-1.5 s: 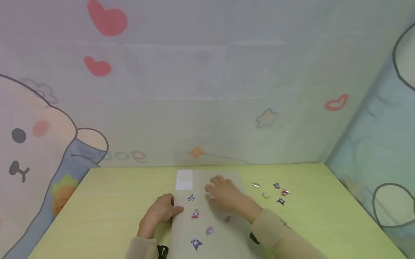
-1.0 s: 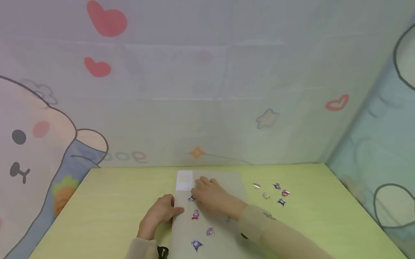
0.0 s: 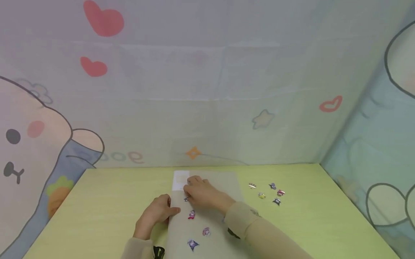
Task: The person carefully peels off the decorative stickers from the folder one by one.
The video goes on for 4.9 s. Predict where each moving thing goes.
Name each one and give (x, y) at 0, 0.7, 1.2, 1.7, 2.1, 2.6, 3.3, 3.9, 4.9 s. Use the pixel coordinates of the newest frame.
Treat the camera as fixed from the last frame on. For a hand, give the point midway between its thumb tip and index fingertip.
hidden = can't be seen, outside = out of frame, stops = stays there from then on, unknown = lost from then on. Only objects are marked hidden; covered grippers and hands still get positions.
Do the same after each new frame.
small black and purple character sticker: (187, 199) (202, 197) (254, 201) (283, 199) (289, 203) stops
right hand: (197, 192) (211, 190) (259, 195) (286, 195) (291, 197) (292, 196) (261, 193) (215, 197) (199, 205)

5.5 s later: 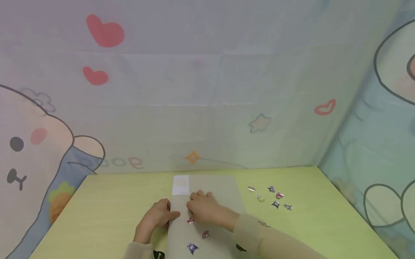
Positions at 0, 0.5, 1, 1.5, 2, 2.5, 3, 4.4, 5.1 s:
pink and red character sticker: (191, 221) (213, 207) (250, 202) (266, 210) stops
right hand: (200, 208) (221, 198) (255, 193) (270, 200) (271, 202) (266, 197) (238, 203) (215, 226) (212, 227)

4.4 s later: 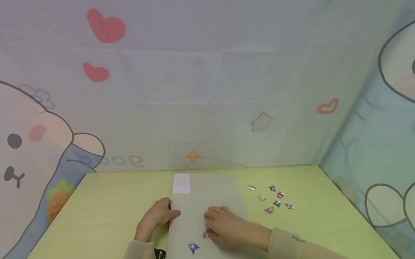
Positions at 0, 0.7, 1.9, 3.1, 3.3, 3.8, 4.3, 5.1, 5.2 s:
large dark purple character sticker: (193, 248) (193, 248) (193, 248) (193, 248) (193, 248) (193, 248) (193, 248) (216, 236) (222, 232)
right hand: (216, 225) (212, 226) (203, 237) (200, 240) (200, 239) (199, 239) (197, 236) (221, 223) (228, 220)

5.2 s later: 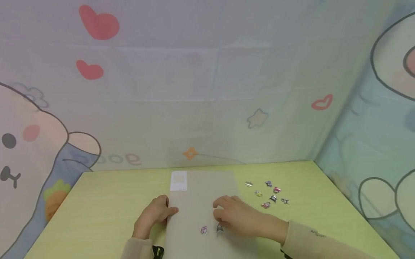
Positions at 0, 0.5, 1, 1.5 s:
large dark purple character sticker: (220, 228) (249, 203) (270, 185) (288, 181)
right hand: (225, 216) (254, 196) (272, 179) (289, 175)

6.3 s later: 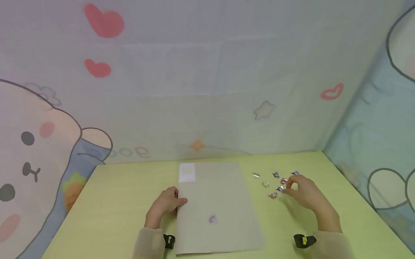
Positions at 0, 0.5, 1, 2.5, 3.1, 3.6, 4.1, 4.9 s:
tiny lavender sticker: (285, 187) (300, 199) stops
right hand: (285, 186) (301, 192) (302, 192) (222, 202) (217, 213) stops

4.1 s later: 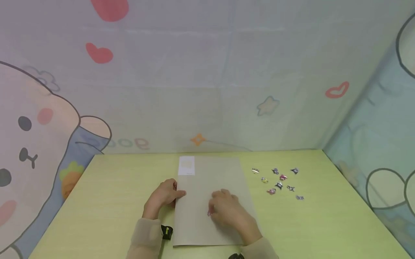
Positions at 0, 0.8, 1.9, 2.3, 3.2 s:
round pink and lilac sticker: (209, 214) (210, 214) (210, 213) (210, 213) (227, 202)
right hand: (216, 209) (218, 209) (217, 206) (218, 205) (234, 194)

